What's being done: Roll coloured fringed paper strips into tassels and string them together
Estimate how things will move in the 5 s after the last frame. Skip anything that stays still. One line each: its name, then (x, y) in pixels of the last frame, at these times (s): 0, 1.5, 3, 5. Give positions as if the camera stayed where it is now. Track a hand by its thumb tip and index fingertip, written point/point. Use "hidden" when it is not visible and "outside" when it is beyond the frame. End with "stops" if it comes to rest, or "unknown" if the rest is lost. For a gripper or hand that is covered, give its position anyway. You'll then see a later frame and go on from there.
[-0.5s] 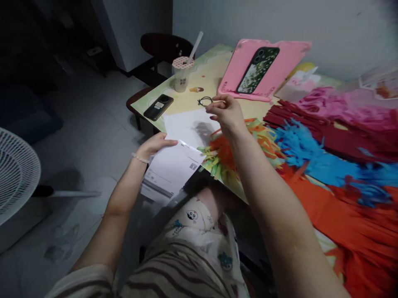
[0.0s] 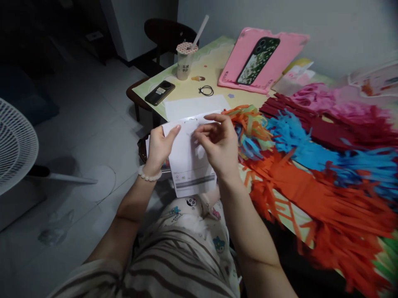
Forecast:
plastic packet with printed tassel garland card: (191, 157) (189, 116) (201, 121) (236, 171)
bundle of orange, yellow and green tassels: (248, 130) (235, 133) (209, 163) hidden
left hand: (182, 125)/(180, 129) (190, 142)/(193, 130) (203, 146)/(211, 139) (205, 155)/(204, 138)
right hand: (195, 135)/(205, 122) (229, 136)/(229, 120) (211, 156)/(205, 156) unknown

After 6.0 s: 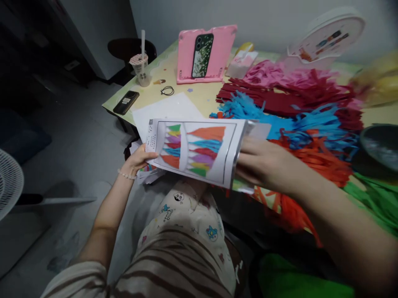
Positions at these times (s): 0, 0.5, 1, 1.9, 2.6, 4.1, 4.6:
plastic packet with printed tassel garland card: (196, 151) (210, 123) (221, 138) (208, 174) (203, 192) (202, 200) (201, 203)
left hand: (161, 156)/(162, 144) (196, 163)/(190, 151) (182, 165)/(175, 151) (193, 175)/(185, 160) (187, 161)/(185, 161) (187, 168)/(189, 168) (195, 174)/(198, 171)
right hand: (229, 155)/(224, 150) (198, 143)/(207, 139) (215, 158)/(223, 146) (240, 159)/(247, 153) (229, 172)/(231, 174) (229, 180)/(223, 177) (222, 182)/(216, 177)

